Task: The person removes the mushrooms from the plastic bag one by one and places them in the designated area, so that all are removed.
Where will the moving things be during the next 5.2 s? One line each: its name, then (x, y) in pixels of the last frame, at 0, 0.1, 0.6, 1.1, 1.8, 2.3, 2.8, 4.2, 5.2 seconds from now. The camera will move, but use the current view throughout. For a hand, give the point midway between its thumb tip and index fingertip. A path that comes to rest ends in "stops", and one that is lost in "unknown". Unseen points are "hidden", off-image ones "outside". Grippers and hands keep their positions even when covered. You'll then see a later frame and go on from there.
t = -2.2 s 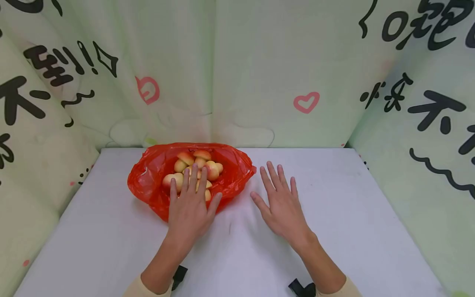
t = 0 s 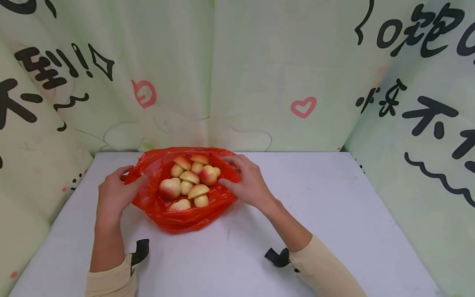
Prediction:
left hand: (147, 171) (147, 174) (148, 179) (150, 179) (151, 179) (151, 179) (150, 180) stops
right hand: (228, 170) (226, 169) (224, 170) (219, 174) (205, 190) (202, 194) (203, 197) (204, 195) (209, 187)

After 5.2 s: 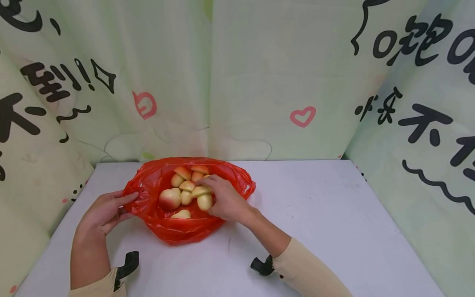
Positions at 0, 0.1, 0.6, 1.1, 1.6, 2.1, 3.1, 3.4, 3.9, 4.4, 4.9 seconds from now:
yellow mushroom with red-tipped cap: (203, 197) (204, 196) (210, 191) (214, 188) (223, 184) (234, 178) (263, 171) (267, 174) (272, 180) (273, 183) (273, 185)
right hand: (209, 195) (209, 195) (214, 190) (219, 187) (227, 183) (239, 178) (268, 171) (271, 174) (275, 180) (277, 182) (277, 185)

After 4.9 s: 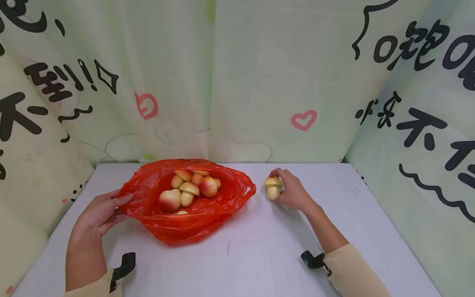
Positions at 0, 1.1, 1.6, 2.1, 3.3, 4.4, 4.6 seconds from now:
right hand: (277, 187) (278, 188) (279, 186) (275, 178) (250, 171) (229, 176) (227, 176)

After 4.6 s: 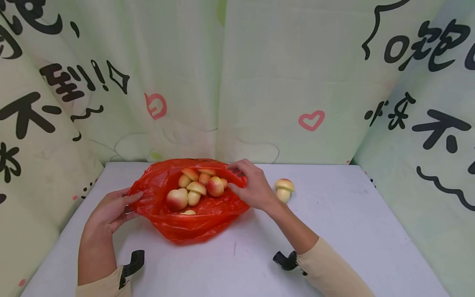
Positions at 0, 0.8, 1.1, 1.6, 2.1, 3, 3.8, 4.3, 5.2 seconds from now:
right hand: (234, 176) (224, 179) (221, 180) (219, 182) (217, 184) (217, 184) (218, 185) (217, 186) (221, 184)

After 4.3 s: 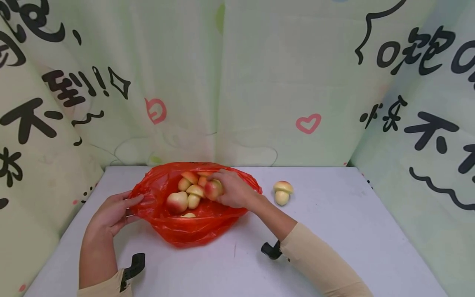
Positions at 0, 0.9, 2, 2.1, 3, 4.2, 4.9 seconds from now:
yellow mushroom with red-tipped cap: (214, 190) (217, 188) (238, 179) (241, 178) (269, 180) (277, 203) (277, 208)
right hand: (216, 188) (220, 186) (241, 180) (244, 179) (270, 180) (278, 202) (278, 207)

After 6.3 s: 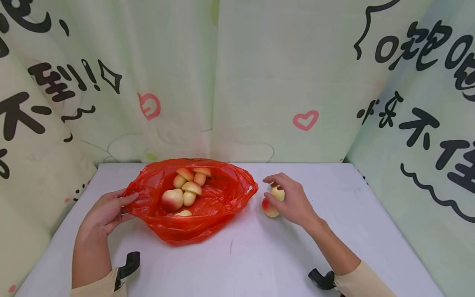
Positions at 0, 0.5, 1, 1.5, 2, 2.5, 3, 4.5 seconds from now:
right hand: (270, 188) (255, 177) (233, 180) (211, 188) (197, 199) (188, 210) (187, 215) (190, 219)

